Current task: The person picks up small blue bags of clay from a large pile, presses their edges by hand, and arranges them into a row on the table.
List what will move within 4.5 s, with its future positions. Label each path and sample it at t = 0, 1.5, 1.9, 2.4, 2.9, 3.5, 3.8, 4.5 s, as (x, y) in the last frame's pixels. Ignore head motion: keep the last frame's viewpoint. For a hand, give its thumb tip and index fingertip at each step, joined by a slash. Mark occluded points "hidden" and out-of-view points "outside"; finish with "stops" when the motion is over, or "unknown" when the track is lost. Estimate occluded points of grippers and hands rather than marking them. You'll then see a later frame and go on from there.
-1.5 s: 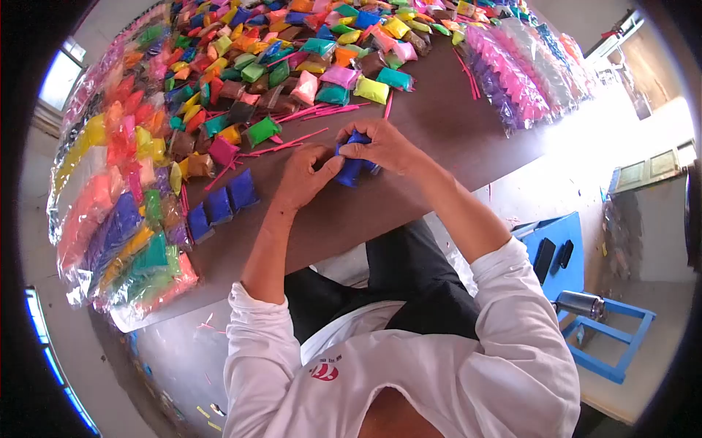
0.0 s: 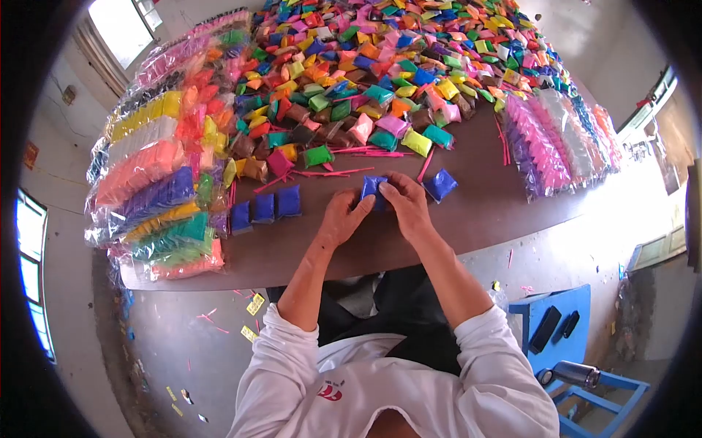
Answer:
small blue clay bag: (373, 192) (371, 195) (365, 192) (365, 191) (379, 167) (314, 194) stops
left hand: (373, 199)/(368, 204) (357, 191)/(366, 209) (359, 195)/(367, 206) (361, 197)/(365, 207) (367, 204)/(362, 217) (374, 216)/(373, 199) (370, 213)/(370, 195) (370, 207)/(355, 219)
right hand: (384, 182)/(380, 178) (375, 187)/(372, 184) (375, 184)/(368, 186) (368, 189)/(365, 194) (386, 169)/(384, 172) (315, 193)/(322, 173) (317, 191)/(326, 174) (341, 283)/(344, 275)

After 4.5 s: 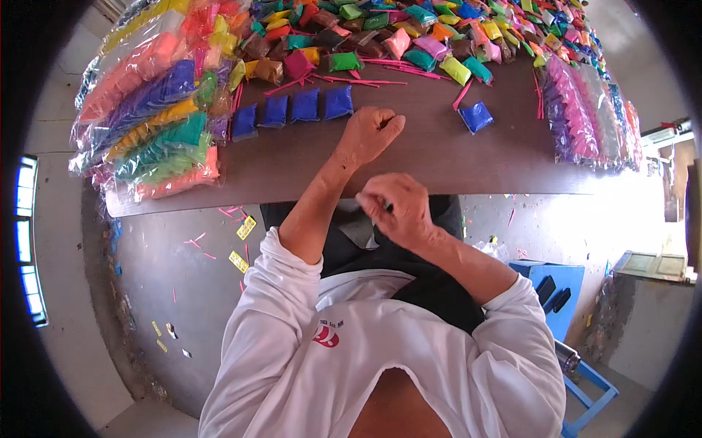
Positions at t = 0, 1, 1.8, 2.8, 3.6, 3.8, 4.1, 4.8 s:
small blue clay bag: (475, 117) (475, 117) (474, 115) (402, 106) (405, 100) (415, 86) (394, 94) (382, 89)
left hand: (403, 121)/(383, 133) (402, 122)/(384, 132) (404, 118)/(387, 134) (411, 126)/(405, 127) (401, 122)/(389, 137) (408, 125)/(387, 137) (405, 131)/(386, 137) (405, 131)/(392, 133)
right hand: (362, 202)/(368, 192) (382, 170)/(389, 174) (482, 113)/(499, 108) (407, 109)/(401, 104) (411, 108)/(413, 113) (420, 83)/(426, 87) (401, 91)/(409, 92) (387, 87)/(396, 86)

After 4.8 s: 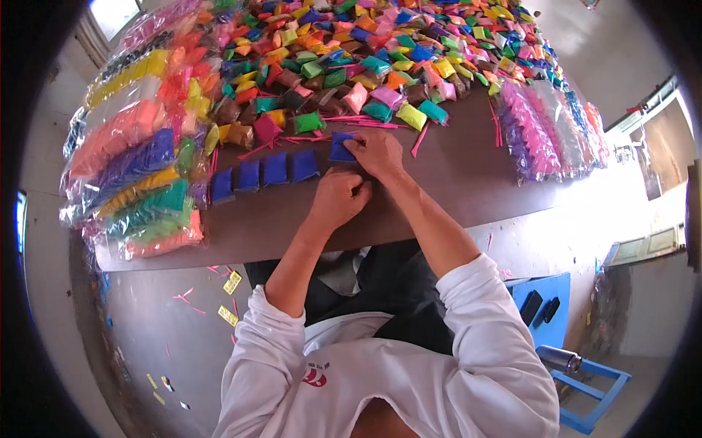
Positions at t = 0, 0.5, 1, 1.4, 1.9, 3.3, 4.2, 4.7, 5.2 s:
small blue clay bag: (343, 147) (330, 160) stops
small blue clay bag: hidden hidden hidden hidden hidden (403, 170) (363, 192) (372, 200) (369, 196)
left hand: (367, 186)/(356, 189) (372, 200)/(365, 202) (370, 201)/(359, 205) (370, 203)/(360, 205) (371, 203)/(364, 208) (365, 187)/(362, 200) (354, 186)/(357, 200) (369, 199)/(360, 209) (372, 199)/(360, 206)
right hand: (348, 144)/(357, 141) (336, 159)/(345, 156) (349, 142)/(352, 141) (352, 140)/(356, 141) (438, 82)/(437, 86) (411, 141)/(406, 138) (379, 158)/(376, 155) (448, 200)/(449, 192) (382, 200)/(379, 201)

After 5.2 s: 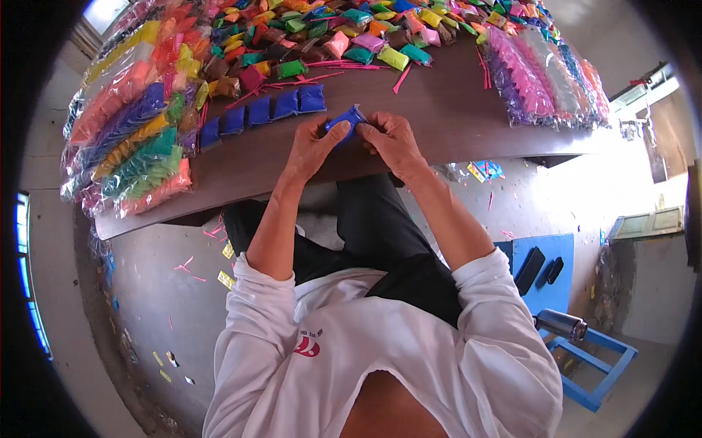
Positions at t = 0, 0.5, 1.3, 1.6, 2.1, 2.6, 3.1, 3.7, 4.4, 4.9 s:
left hand: (347, 123)/(338, 135) (350, 128)/(342, 137) (344, 127)/(339, 140) (343, 130)/(340, 138) (339, 125)/(340, 137) (336, 120)/(340, 132) (327, 114)/(338, 135) (330, 117)/(337, 136) stops
right hand: (359, 127)/(357, 130) (354, 119)/(350, 121) (348, 122)/(345, 120) (348, 127)/(345, 123) (350, 127)/(346, 127) (348, 131)/(344, 136) (362, 116)/(353, 121) (363, 114)/(358, 122) (360, 124)/(355, 125) (356, 119)/(349, 113)

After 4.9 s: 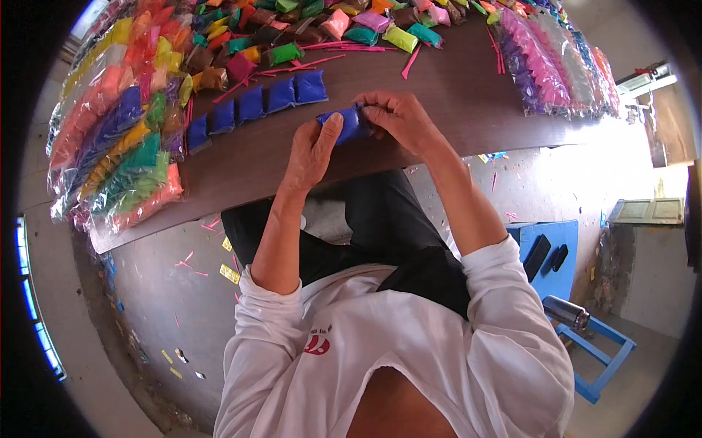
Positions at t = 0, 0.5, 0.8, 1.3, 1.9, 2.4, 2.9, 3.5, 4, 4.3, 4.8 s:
left hand: (337, 116)/(339, 132) (336, 113)/(342, 132) (336, 116)/(339, 135) (335, 114)/(338, 135) (337, 115)/(342, 133) (346, 120)/(345, 120) (342, 122)/(344, 124) (339, 120)/(346, 129) (341, 120)/(347, 124) stops
right hand: (364, 112)/(355, 105) (366, 107)/(359, 107) (367, 111)/(363, 111) (364, 109)/(357, 110) (366, 110)/(356, 104) (358, 108)/(352, 105) (355, 111)/(349, 110) (412, 93)/(409, 103) (417, 118)/(415, 112) (369, 110)/(362, 119) (360, 114)/(355, 125)

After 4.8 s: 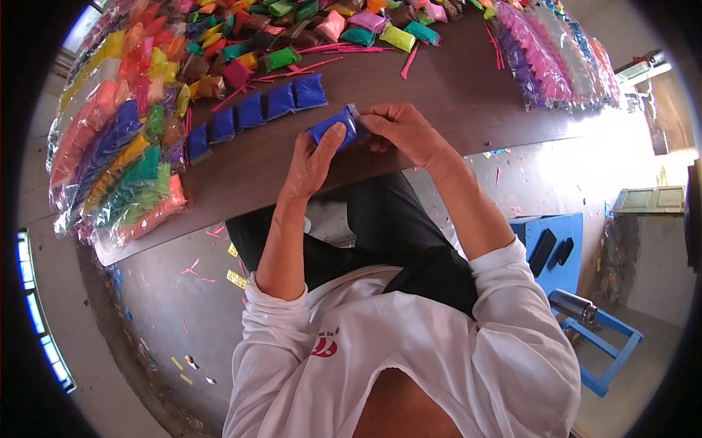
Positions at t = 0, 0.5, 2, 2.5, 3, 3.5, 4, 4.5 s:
left hand: (341, 124)/(347, 124) (350, 131)/(346, 139) (346, 127)/(351, 130) (346, 129)/(348, 134) (337, 122)/(343, 125) stops
right hand: (361, 117)/(356, 129) (374, 135)/(370, 141) (362, 125)/(363, 115) (363, 128)/(362, 118) (367, 113)/(356, 120) (361, 109)/(350, 118) (357, 115)/(350, 122) (347, 111)/(337, 104)

